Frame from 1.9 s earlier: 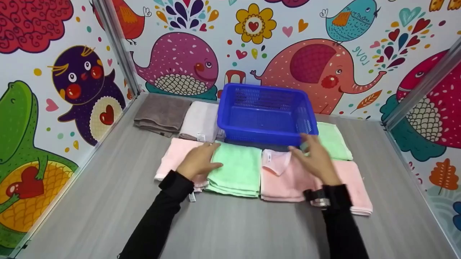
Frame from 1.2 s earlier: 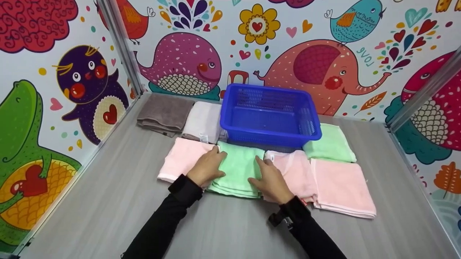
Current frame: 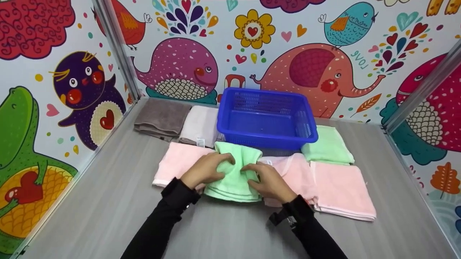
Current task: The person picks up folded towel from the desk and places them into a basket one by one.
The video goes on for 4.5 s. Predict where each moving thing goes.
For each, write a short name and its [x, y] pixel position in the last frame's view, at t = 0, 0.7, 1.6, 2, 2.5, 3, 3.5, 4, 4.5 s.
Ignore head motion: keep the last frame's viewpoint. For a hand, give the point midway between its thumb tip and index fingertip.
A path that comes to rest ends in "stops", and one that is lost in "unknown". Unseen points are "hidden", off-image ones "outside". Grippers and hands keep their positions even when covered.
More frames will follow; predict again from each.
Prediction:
folded green towel: [236, 172] [250, 110] [250, 115] [250, 120] stops
pink towel with white tag: [177, 163] [177, 163] [177, 163] [177, 163] [177, 163] [177, 163] [195, 173] [219, 179] [231, 181]
left hand: [228, 172] [234, 111] [236, 121] [235, 129] [244, 119] [188, 140] [185, 170] [211, 170] [219, 170]
right hand: [245, 179] [264, 116] [264, 123] [261, 133] [264, 125] [273, 139] stops

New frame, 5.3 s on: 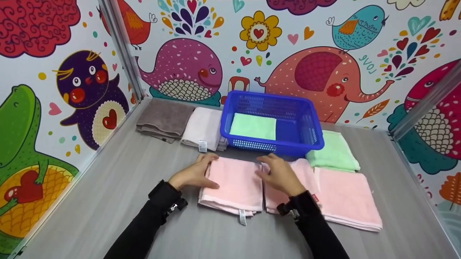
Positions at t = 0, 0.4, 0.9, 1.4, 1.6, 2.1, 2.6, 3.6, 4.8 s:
pink towel with white tag: [233, 185] [233, 186] [232, 187] [233, 187] [233, 186] [234, 175] [241, 151] [254, 118] [254, 124]
left hand: [219, 175] [219, 184] [218, 189] [218, 189] [218, 188] [221, 178] [225, 152] [238, 124] [241, 129]
right hand: [256, 169] [251, 178] [248, 181] [248, 180] [247, 180] [251, 168] [260, 146] [269, 119] [269, 130]

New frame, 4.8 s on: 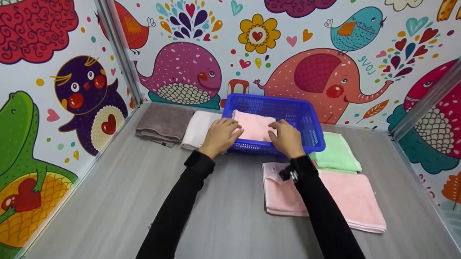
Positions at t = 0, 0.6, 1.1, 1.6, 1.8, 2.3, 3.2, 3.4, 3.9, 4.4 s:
folded pink towel: [285, 192] [285, 192] [293, 194] [268, 193] [259, 193] [258, 193] [260, 191] [261, 192] [262, 193] [262, 182]
left hand: [242, 132] [242, 142] [241, 142] [242, 143] [241, 143] [247, 146] [246, 180] [249, 180] [248, 195] [249, 184]
right hand: [269, 133] [298, 165] [301, 193] [276, 194] [268, 194] [266, 191] [272, 187] [271, 187] [269, 189] [271, 179]

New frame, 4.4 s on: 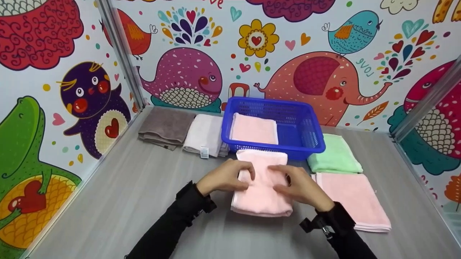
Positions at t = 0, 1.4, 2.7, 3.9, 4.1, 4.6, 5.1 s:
folded pink towel: [261, 183] [254, 122] [254, 127] stops
folded white towel: [204, 135] [204, 135] [204, 135] [204, 135] [208, 135] [209, 159] [211, 186]
left hand: [249, 185] [239, 123] [243, 133] [207, 146] [206, 152] [203, 169] [196, 191]
right hand: [271, 181] [268, 130] [270, 134] [271, 147] stops

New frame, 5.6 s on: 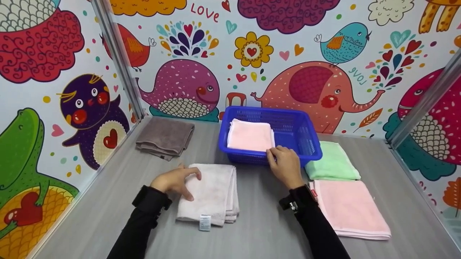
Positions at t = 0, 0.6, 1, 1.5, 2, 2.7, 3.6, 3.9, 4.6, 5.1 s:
folded white towel: [209, 194] [246, 202] [250, 202] [248, 202] [248, 202] [250, 175] [254, 126] [250, 133] stops
left hand: [194, 193] [232, 199] [236, 199] [236, 198] [236, 199] [237, 174] [239, 132] [237, 140] [236, 145] [223, 132]
right hand: [268, 156] [268, 155] [269, 158] [258, 195] [255, 198] [260, 174] [267, 132] [265, 143] [264, 147] [274, 150]

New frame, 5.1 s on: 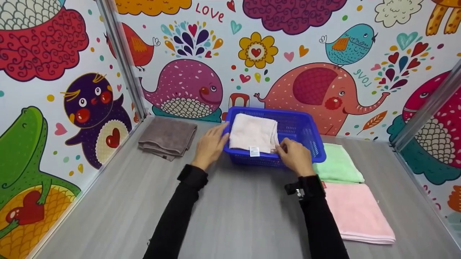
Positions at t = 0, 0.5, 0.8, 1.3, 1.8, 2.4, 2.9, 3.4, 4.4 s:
folded brown towel: [167, 138] [167, 138] [168, 135] [168, 136] [184, 149] [195, 165] [204, 194] [220, 198] [250, 205]
left hand: [226, 133] [180, 148] [183, 150] [182, 148] [202, 163] [216, 185] [230, 216] unknown

